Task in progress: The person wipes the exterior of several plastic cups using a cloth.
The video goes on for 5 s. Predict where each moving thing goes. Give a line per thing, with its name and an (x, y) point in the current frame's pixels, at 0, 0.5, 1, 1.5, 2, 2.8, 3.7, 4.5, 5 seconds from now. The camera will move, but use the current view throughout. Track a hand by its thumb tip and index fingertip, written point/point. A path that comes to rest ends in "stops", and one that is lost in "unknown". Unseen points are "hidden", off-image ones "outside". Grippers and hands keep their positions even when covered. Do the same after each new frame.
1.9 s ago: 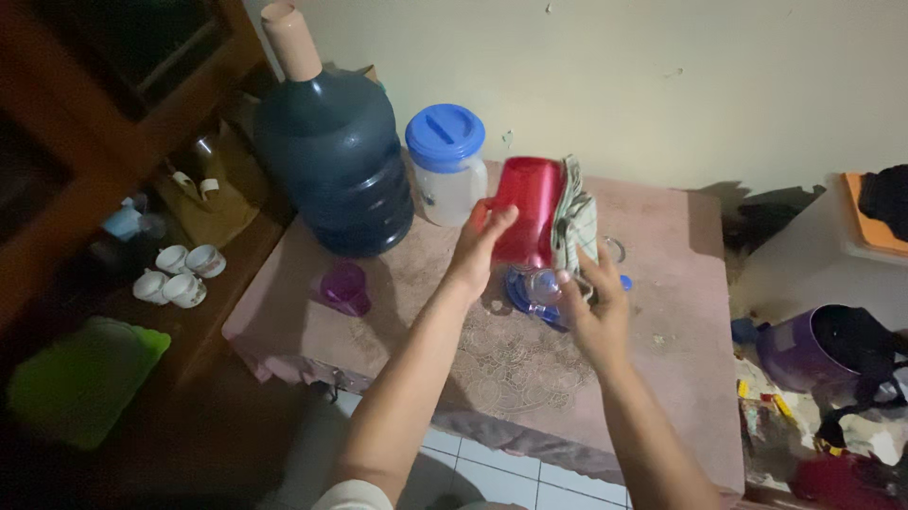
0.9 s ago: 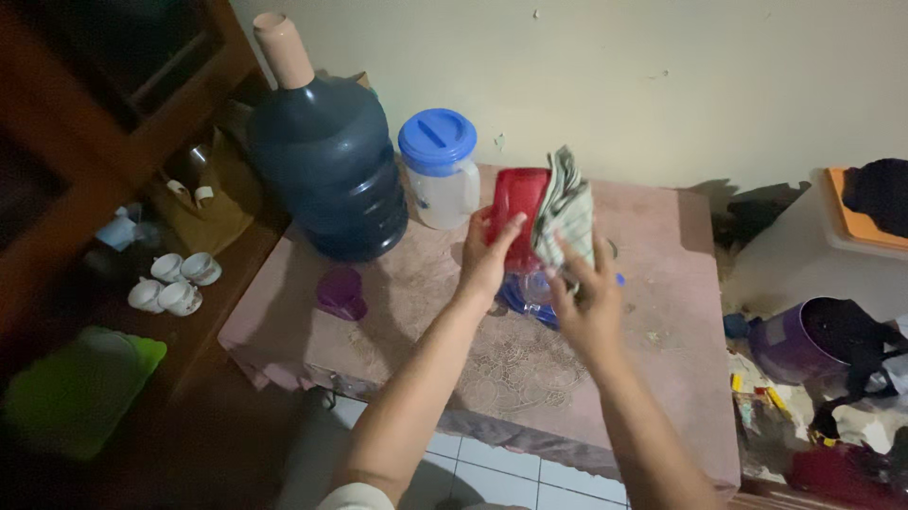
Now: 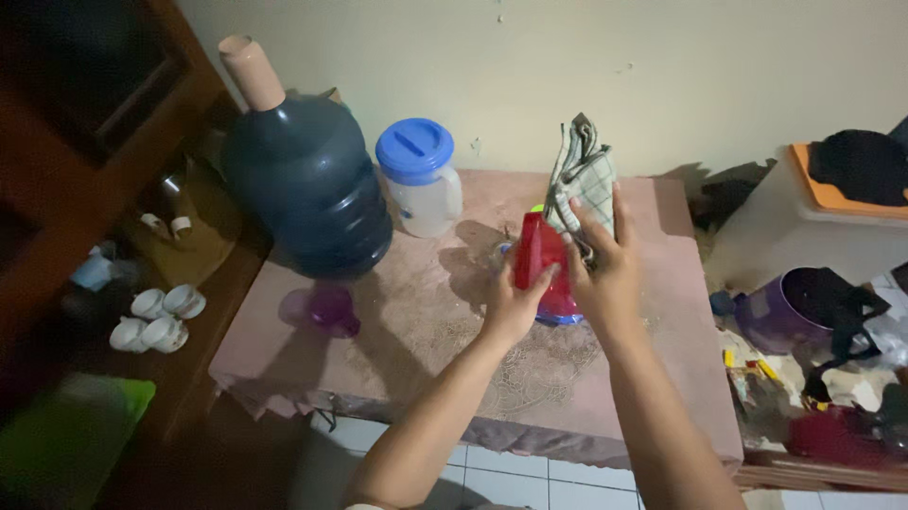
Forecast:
red translucent plastic cup: (543, 264) (521, 247) (517, 249) (516, 259) (539, 235) (551, 252) (509, 237) (529, 239) (512, 236)
checkered cloth: (582, 184) (571, 222) (567, 235) (558, 225) (587, 238) (605, 235) (563, 247) (576, 227) (550, 187)
left hand: (557, 267)/(537, 243) (532, 252)/(519, 235) (525, 261)/(494, 231) (527, 259)/(505, 245) (547, 244)/(509, 222) (513, 238)/(545, 241) (478, 234)/(521, 237) (542, 287)/(505, 208) (534, 268)/(518, 212)
right hand: (568, 240)/(572, 205) (548, 282)/(554, 248) (550, 290)/(562, 260) (552, 280)/(555, 249) (577, 289)/(585, 259) (578, 303)/(602, 256) (561, 307)/(566, 275) (582, 249)/(571, 244) (568, 251)/(556, 219)

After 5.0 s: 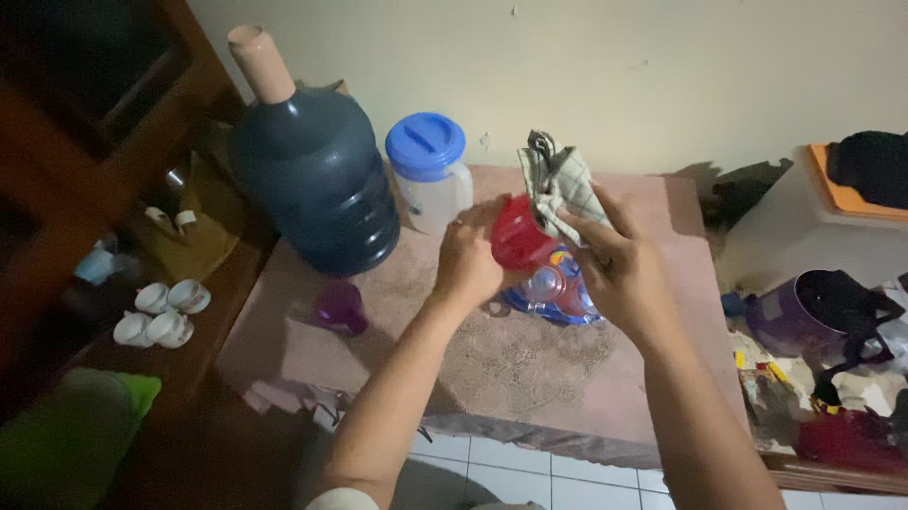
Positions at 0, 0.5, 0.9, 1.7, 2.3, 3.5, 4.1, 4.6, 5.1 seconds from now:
red translucent plastic cup: (519, 235) (528, 241) (519, 226) (494, 217) (500, 230) (504, 232) (518, 231) (540, 224) (518, 232)
checkered cloth: (559, 187) (566, 190) (577, 182) (566, 274) (539, 266) (535, 281) (544, 285) (563, 270) (556, 272)
left hand: (540, 268)/(525, 211) (526, 284)/(512, 206) (532, 272)/(501, 204) (478, 209)/(507, 212) (488, 222)/(513, 227) (502, 225)/(506, 234) (518, 233)/(513, 228) (518, 247)/(498, 234) (503, 229)/(503, 219)
right hand: (576, 252)/(565, 219) (574, 229)/(571, 209) (566, 249)/(561, 216) (579, 286)/(587, 261) (546, 299)/(538, 248) (538, 294)/(532, 272) (542, 297)/(535, 272) (553, 287)/(556, 266) (540, 284)/(544, 263)

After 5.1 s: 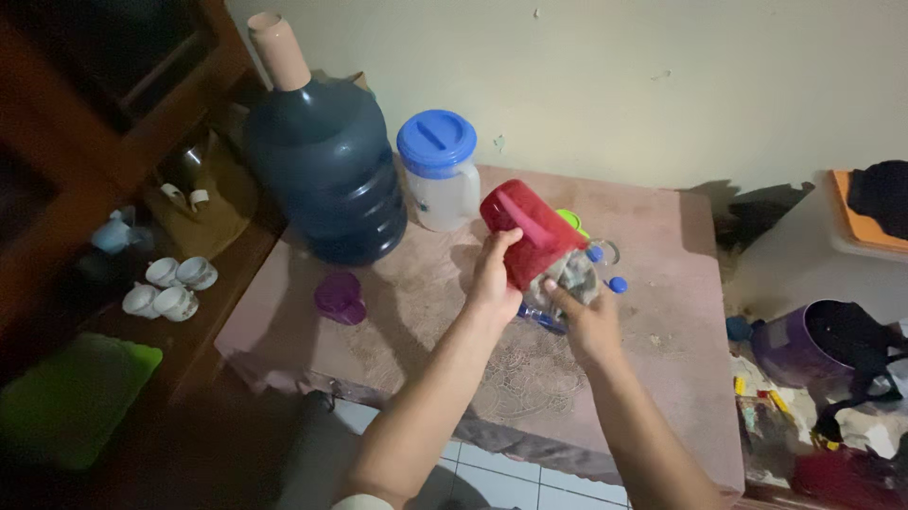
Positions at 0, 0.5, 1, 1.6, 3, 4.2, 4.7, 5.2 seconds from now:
red translucent plastic cup: (531, 232) (535, 238) (530, 237) (532, 235) (476, 253) (396, 310) (389, 306) (389, 306)
checkered cloth: (566, 276) (566, 281) (561, 281) (565, 280) (524, 266) (538, 288) (593, 296) (642, 302)
left hand: (515, 228)/(517, 218) (528, 234)/(512, 217) (515, 229)/(510, 219) (519, 228)/(503, 224) (477, 244)/(466, 242) (378, 305)/(406, 304) (378, 330)/(414, 324) (554, 256)/(530, 224)
right hand: (549, 287)/(555, 265) (555, 280)/(557, 256) (545, 286)/(550, 253) (550, 281)/(552, 254) (530, 317)/(527, 285) (572, 317)/(546, 296) (602, 329)/(597, 317) (657, 340)/(638, 324)

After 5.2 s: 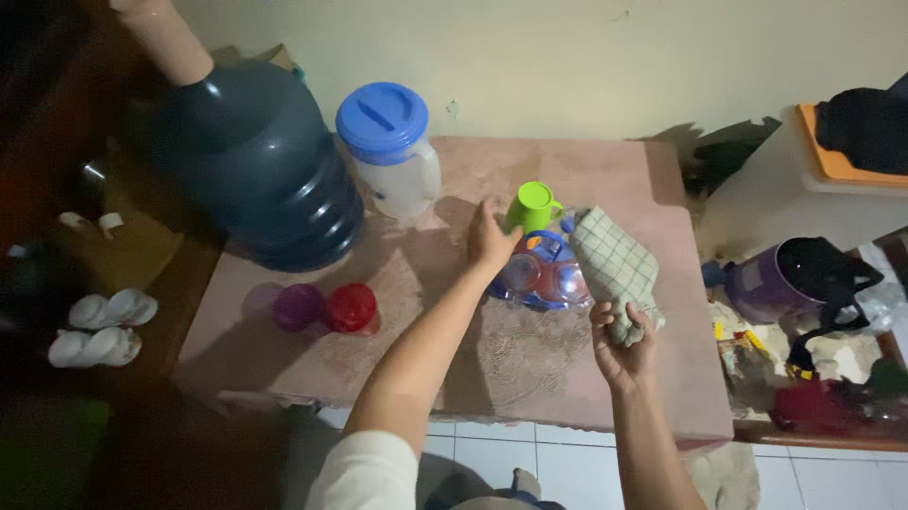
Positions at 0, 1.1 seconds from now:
checkered cloth: (614, 269) (649, 237)
left hand: (519, 228)/(490, 197) (494, 176)/(513, 170)
right hand: (632, 308)/(612, 292) (650, 276)/(653, 256)

